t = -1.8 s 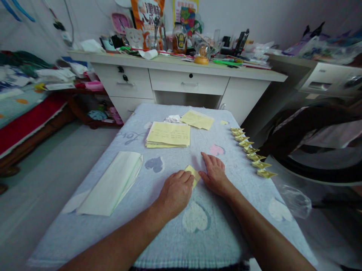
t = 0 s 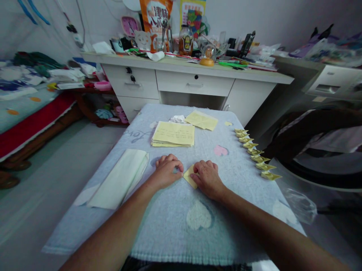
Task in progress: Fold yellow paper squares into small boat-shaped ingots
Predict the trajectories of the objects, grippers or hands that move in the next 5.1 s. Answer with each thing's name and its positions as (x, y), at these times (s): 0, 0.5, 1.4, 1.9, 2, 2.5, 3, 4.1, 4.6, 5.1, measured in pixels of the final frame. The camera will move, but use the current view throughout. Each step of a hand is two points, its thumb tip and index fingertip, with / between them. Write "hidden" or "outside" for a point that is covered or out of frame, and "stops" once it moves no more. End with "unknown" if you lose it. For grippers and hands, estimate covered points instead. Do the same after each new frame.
small folded yellow paper: (191, 177) (191, 176) (190, 177) (191, 176) (191, 176) (192, 176) (194, 176) (193, 160) (193, 170) (193, 172)
left hand: (181, 174)/(182, 172) (183, 177)/(183, 174) (182, 173)/(182, 174) (184, 174)/(182, 175) (184, 174)/(182, 175) (183, 174)/(183, 173) (182, 174)/(183, 173) (191, 165)/(190, 160) (188, 173)/(192, 167) (188, 178)/(190, 180)
right hand: (192, 174)/(195, 173) (193, 172)/(195, 173) (192, 173)/(195, 173) (189, 174)/(195, 172) (189, 174)/(195, 171) (196, 173)/(200, 167) (205, 172)/(206, 165) (197, 170)/(199, 162) (203, 173)/(198, 171) (203, 179)/(200, 178)

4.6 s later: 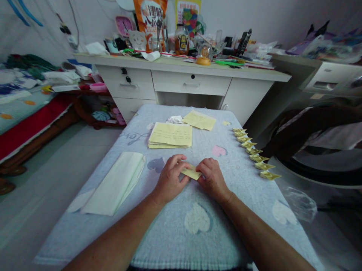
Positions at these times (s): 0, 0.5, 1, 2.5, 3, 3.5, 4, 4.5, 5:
left hand: (185, 175)/(190, 170) (186, 180)/(188, 182) (186, 175)/(183, 177) (183, 174)/(179, 177) (191, 175)/(197, 174) (190, 175)/(195, 173) (190, 173)/(194, 172) (190, 175)/(194, 173) (186, 175)/(183, 169)
right hand: (201, 175)/(196, 173) (201, 180)/(198, 180) (198, 174)/(199, 176) (197, 173)/(200, 175) (196, 172)/(200, 176) (204, 171)/(204, 173) (192, 174)/(197, 169) stops

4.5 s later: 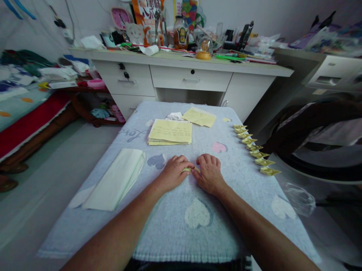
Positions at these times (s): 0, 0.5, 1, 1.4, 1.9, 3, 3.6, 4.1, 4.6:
small folded yellow paper: (189, 169) (190, 167) (189, 169) (190, 166) (192, 169) (191, 167) (195, 171) (196, 165) (195, 167)
left hand: (190, 171)/(194, 169) (186, 172)/(184, 165) (178, 169)/(178, 169) (188, 169)/(182, 167) (188, 171)/(183, 167) (193, 169)/(191, 172) (186, 160)/(188, 169) (195, 170)/(199, 160) (197, 172)/(200, 161)
right hand: (192, 169)/(197, 165) (192, 170)/(196, 164) (192, 170)/(196, 164) (191, 170)/(196, 164) (202, 170)/(204, 161) (195, 168)/(197, 171) (197, 166)/(198, 171) (200, 162)/(200, 167) (197, 163)/(196, 165)

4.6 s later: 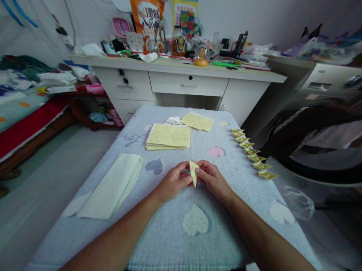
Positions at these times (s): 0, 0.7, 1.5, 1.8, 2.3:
left hand: (195, 177)/(198, 166) (193, 175)/(192, 161) (191, 178)/(192, 163) (190, 173)/(190, 165) (192, 174)/(186, 156)
right hand: (195, 168)/(194, 170) (190, 175)/(194, 173) (195, 171)/(195, 168) stops

